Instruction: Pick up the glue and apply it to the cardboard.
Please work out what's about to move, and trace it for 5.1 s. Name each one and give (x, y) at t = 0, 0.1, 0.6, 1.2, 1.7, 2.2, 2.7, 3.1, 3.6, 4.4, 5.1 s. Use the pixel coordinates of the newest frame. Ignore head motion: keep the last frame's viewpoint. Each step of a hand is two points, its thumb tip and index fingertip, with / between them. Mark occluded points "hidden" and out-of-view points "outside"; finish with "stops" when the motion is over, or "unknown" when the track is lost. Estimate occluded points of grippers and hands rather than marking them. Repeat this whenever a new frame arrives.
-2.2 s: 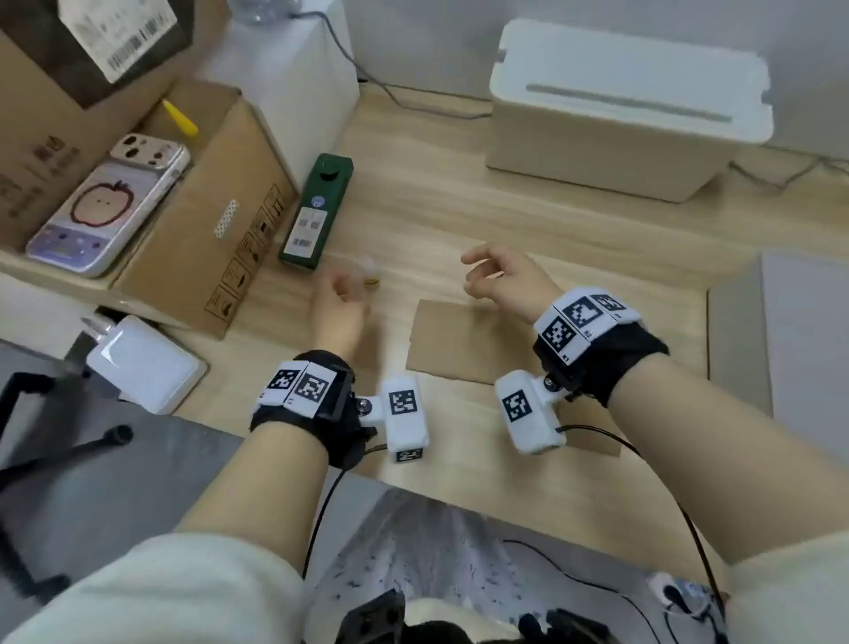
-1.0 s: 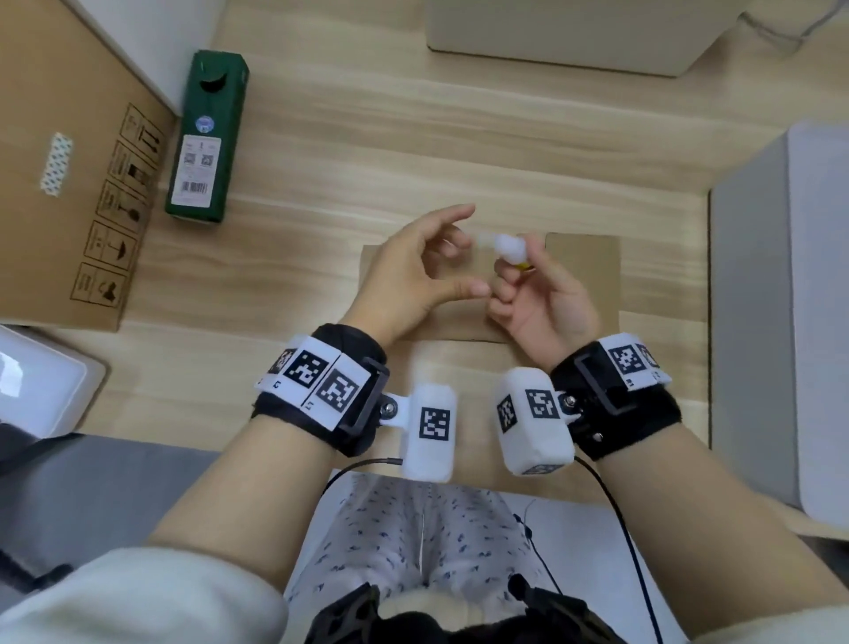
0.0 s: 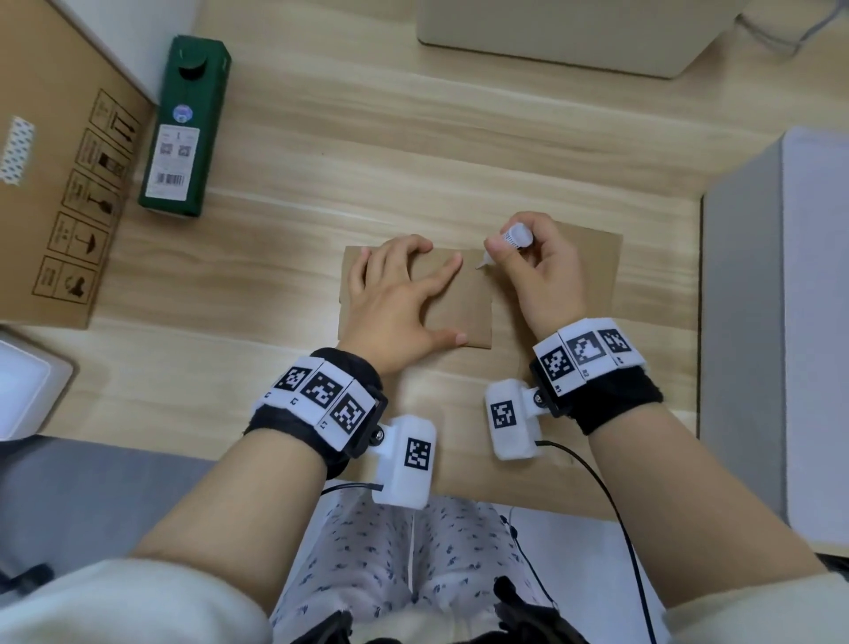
small white glue bottle: (513, 239) (513, 242) (514, 248) (512, 260) (512, 252) (512, 279) (509, 277) (511, 275) (510, 283) (509, 241) (557, 237)
right hand: (489, 236)/(502, 238) (489, 241)/(501, 242) (489, 245)/(497, 245) (487, 257)/(497, 258) (486, 250)/(495, 250) (486, 276)/(496, 276) (483, 276)/(493, 276) (485, 273)/(497, 271) (482, 280)/(494, 282) (482, 238)/(494, 239) (546, 223)/(555, 232)

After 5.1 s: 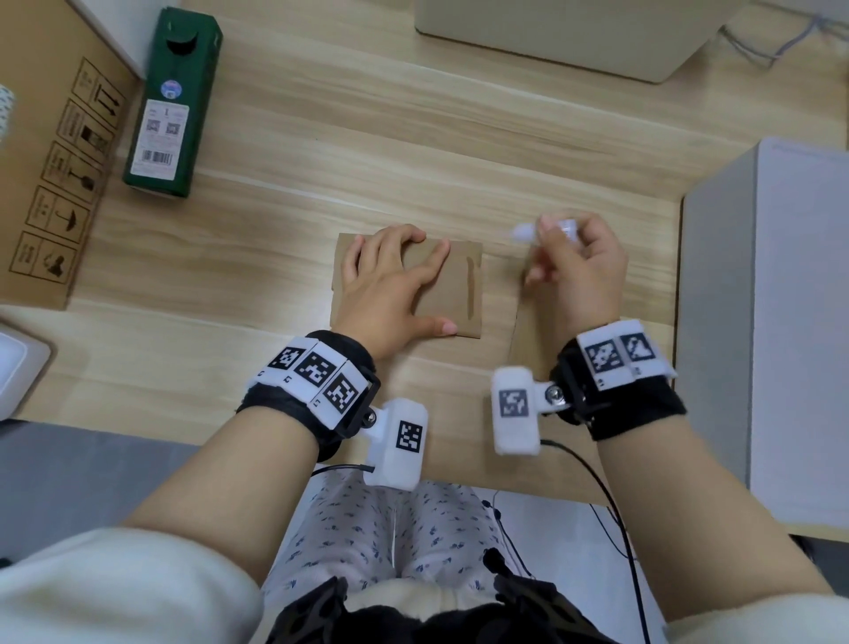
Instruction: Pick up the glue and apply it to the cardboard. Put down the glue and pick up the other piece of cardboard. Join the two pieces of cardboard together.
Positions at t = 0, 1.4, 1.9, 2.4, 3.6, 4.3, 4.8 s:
small white glue bottle: (549, 232) (511, 177) stops
long brown cardboard piece: (540, 321) (573, 302) (572, 277) (627, 222) (528, 253) stops
left hand: (459, 324)/(451, 238) (564, 306)/(554, 239) (563, 253)/(580, 238) (442, 323)/(442, 241) (450, 323)/(443, 238) stops
right hand: (539, 218)/(548, 227) (606, 295)/(627, 262) (579, 285)/(584, 278) (533, 266)/(530, 315) (482, 285)/(486, 298) stops

